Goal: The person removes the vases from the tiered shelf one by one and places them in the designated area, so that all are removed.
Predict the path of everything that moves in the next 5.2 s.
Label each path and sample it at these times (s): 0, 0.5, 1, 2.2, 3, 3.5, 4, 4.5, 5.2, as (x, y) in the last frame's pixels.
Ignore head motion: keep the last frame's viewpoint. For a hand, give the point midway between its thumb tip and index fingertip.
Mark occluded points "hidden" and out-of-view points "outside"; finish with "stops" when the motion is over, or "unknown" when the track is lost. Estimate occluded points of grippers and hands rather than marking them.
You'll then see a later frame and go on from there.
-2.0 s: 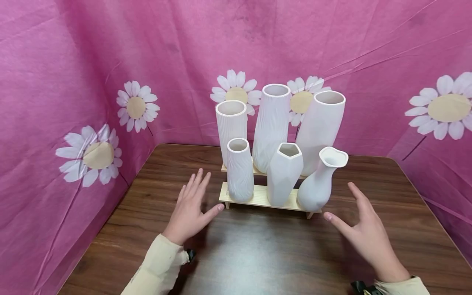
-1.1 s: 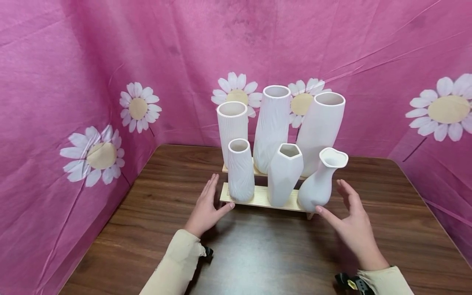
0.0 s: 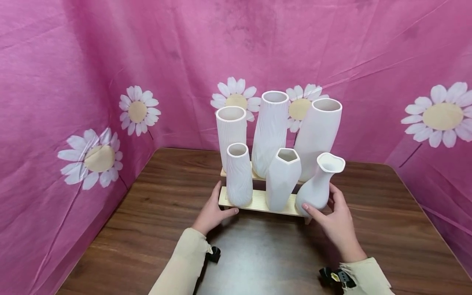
white bulbous vase with flared wavy rim: (316, 188) (316, 188) (316, 188) (330, 186) (339, 183) (344, 182) (346, 182) (352, 182) (358, 183)
right hand: (325, 194) (323, 193) (322, 193) (334, 191) (344, 189) (350, 187) (351, 187) (358, 186) (365, 186)

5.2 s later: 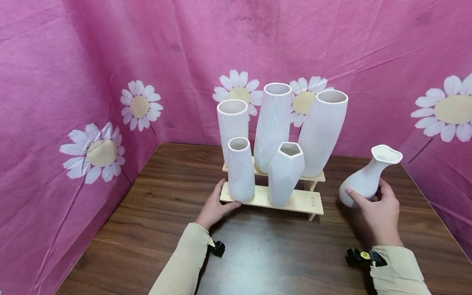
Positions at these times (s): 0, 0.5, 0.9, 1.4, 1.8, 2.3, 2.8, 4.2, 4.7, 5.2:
white bulbous vase with flared wavy rim: (364, 179) (372, 181) (377, 182) (385, 182) (389, 183) (393, 184) stops
right hand: (372, 183) (379, 184) (384, 185) (392, 186) (396, 187) (400, 188) (400, 190) (402, 191) (404, 189) (408, 186)

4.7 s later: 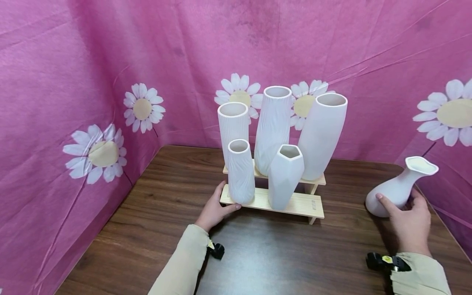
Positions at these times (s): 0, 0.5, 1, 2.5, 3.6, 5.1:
right hand: (406, 193) (410, 190) (416, 189) (426, 182) (424, 180) (388, 182)

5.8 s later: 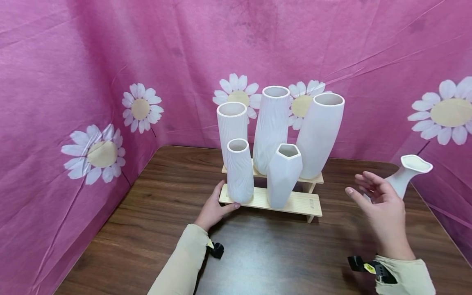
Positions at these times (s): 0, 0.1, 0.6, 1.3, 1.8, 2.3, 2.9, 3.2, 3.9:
right hand: (364, 183) (361, 183) (348, 185) (329, 189) (314, 195) (306, 197) (300, 198) (296, 196) (288, 195)

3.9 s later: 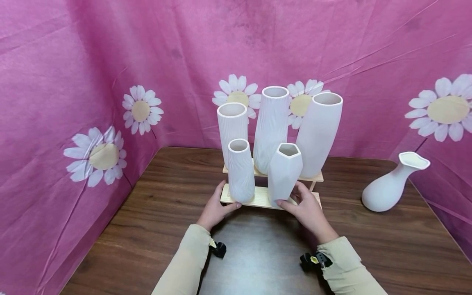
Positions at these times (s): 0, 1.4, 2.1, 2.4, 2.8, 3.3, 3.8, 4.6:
white faceted vase with pentagonal opening: (285, 175) (287, 175) (295, 175) (297, 175) (303, 176) (310, 178) (315, 179) (322, 180)
right hand: (289, 193) (285, 195) (292, 195) (296, 196) (301, 195) (307, 196) (311, 199) (319, 199)

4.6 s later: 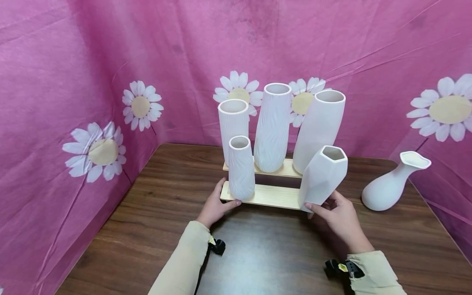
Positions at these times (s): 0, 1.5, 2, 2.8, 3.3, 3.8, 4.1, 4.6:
white faceted vase with pentagonal opening: (323, 179) (341, 181) (353, 182) (369, 187) (375, 189) (383, 190) (383, 192) (395, 195)
right hand: (319, 198) (336, 200) (346, 202) (361, 206) (365, 209) (370, 210) (371, 212) (380, 216)

